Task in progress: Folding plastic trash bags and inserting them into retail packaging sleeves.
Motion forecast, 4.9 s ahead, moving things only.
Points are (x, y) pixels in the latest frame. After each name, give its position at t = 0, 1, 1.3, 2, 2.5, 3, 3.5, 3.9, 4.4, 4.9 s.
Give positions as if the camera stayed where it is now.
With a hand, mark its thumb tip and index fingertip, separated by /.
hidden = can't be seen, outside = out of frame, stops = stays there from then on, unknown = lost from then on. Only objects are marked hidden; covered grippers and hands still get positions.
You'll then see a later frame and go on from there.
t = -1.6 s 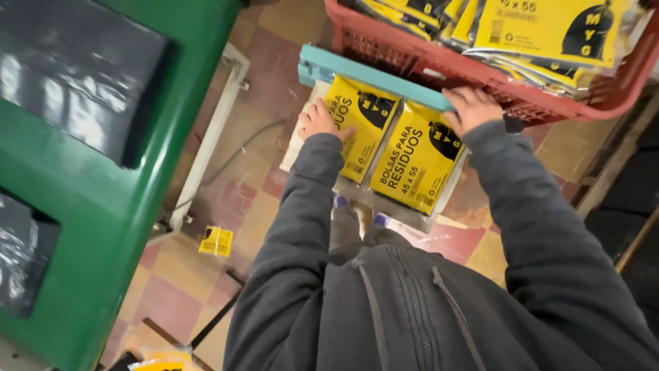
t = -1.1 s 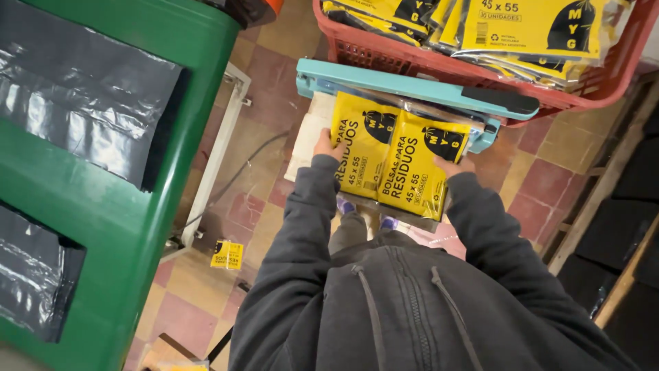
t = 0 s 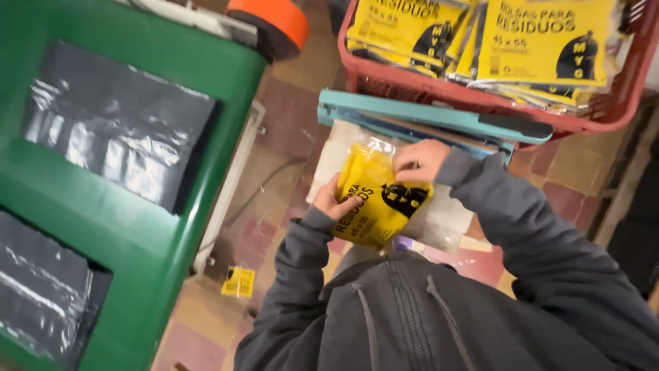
black plastic trash bags: (47, 289) (47, 289) (51, 273) (56, 248) (118, 257) (150, 257) (131, 287) (106, 288) (108, 275) (157, 255)
left hand: (358, 197)/(352, 166) (199, 320)/(190, 316) (103, 336)/(52, 336) (80, 337)/(47, 337) (39, 345)/(37, 343) (64, 341)/(68, 341) (73, 333)/(72, 333) (70, 296)/(42, 291) (123, 332)/(118, 327) (112, 286)/(120, 286)

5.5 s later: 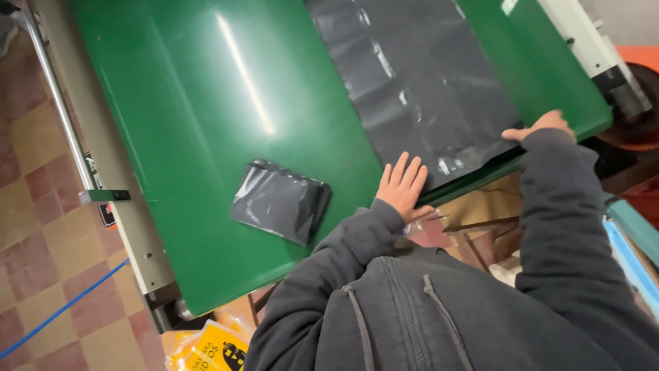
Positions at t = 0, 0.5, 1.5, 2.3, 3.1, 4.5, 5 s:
black plastic trash bags: (417, 88) (416, 92) (407, 71) (419, 109) (416, 142) (421, 161) hidden
yellow printed packaging sleeve: (221, 350) (221, 350) (221, 350) (221, 350) (221, 350) (221, 350) outside
left hand: (425, 211)/(417, 170) (423, 196)/(420, 172) (354, 102)/(346, 100) (339, 112)/(327, 110) (391, 211)/(387, 204) (286, 345)/(287, 339) outside
right hand: (504, 139)/(550, 124) (489, 149)/(517, 139) outside (481, 127)/(474, 111) (408, 211)/(400, 170) (431, 161)/(439, 152) unknown

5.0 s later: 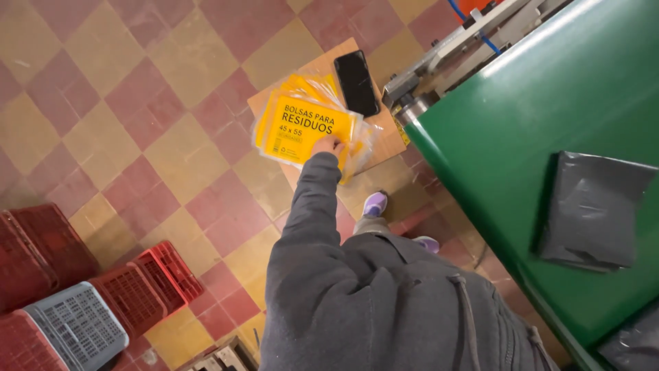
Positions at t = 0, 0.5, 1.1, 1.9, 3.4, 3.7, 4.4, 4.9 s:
black plastic trash bags: (595, 211) (595, 211) (595, 211) (595, 211) (530, 183) (534, 201) (544, 222) (528, 217)
black plastic trash bags: hidden hidden (576, 366) (578, 326) hidden hidden hidden hidden
yellow printed packaging sleeve: (307, 132) (436, 110) outside outside outside (658, 314) stops
yellow printed packaging sleeve: hidden (300, 113) (300, 113) (300, 113) (300, 113) (300, 113) (298, 125) (297, 126)
left hand: (345, 143)/(340, 140) (494, 150)/(497, 146) (630, 308)/(645, 299) (640, 324)/(650, 319) (549, 145)/(556, 123) (573, 167)/(578, 153) (327, 140)/(320, 133) (324, 126)/(322, 125)

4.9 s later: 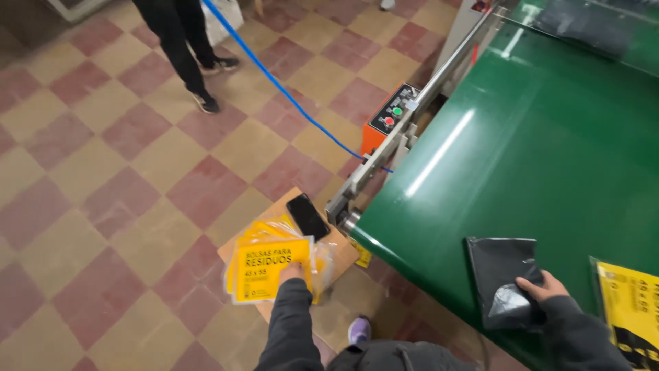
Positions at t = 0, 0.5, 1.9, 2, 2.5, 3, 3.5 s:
black plastic trash bags: (505, 282) (511, 304) (469, 302) (470, 302) (503, 318) hidden hidden
yellow printed packaging sleeve: (274, 269) (410, 196) (485, 235) (485, 237) (491, 286) (606, 277) (559, 273)
left hand: (304, 260)/(301, 260) (453, 219)/(450, 217) (454, 245)/(451, 239) (455, 249)/(454, 243) (483, 282)/(484, 277) (595, 291)/(599, 285) (625, 309)/(621, 264)
right hand: (518, 279)/(528, 274) (536, 305)/(531, 293) (522, 285)/(518, 288) (524, 289)/(519, 293) (552, 336)/(551, 339) outside (631, 335)/(625, 339)

